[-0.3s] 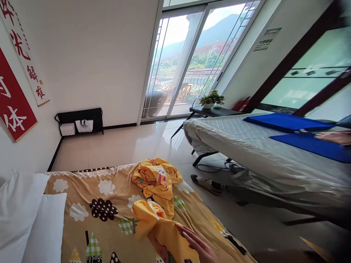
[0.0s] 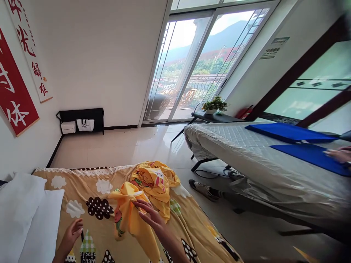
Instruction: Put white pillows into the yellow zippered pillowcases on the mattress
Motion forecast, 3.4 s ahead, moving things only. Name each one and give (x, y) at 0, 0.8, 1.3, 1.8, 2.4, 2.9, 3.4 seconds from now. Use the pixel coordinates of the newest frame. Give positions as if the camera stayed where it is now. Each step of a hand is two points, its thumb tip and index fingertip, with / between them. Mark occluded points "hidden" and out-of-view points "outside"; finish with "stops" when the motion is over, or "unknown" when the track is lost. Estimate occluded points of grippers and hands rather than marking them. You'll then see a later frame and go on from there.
empty yellow carrot-print pillowcase: (134, 218) (115, 227) (118, 233) (87, 233) (80, 240) (85, 232) (99, 224)
left hand: (79, 223)/(80, 221) (80, 214)/(83, 212) (91, 214)/(91, 210) (71, 210)/(70, 217) (75, 215)/(75, 217) (50, 217)/(49, 216) (31, 211)/(29, 212)
right hand: (140, 211)/(133, 203) (148, 224)/(138, 212) (150, 230)/(146, 227) unknown

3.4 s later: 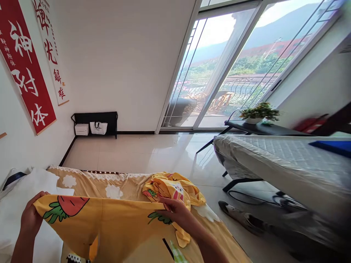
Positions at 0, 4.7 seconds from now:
empty yellow carrot-print pillowcase: (107, 226) (120, 243)
left hand: (47, 201)/(45, 202) (70, 256)/(66, 251)
right hand: (156, 208)/(164, 209) outside

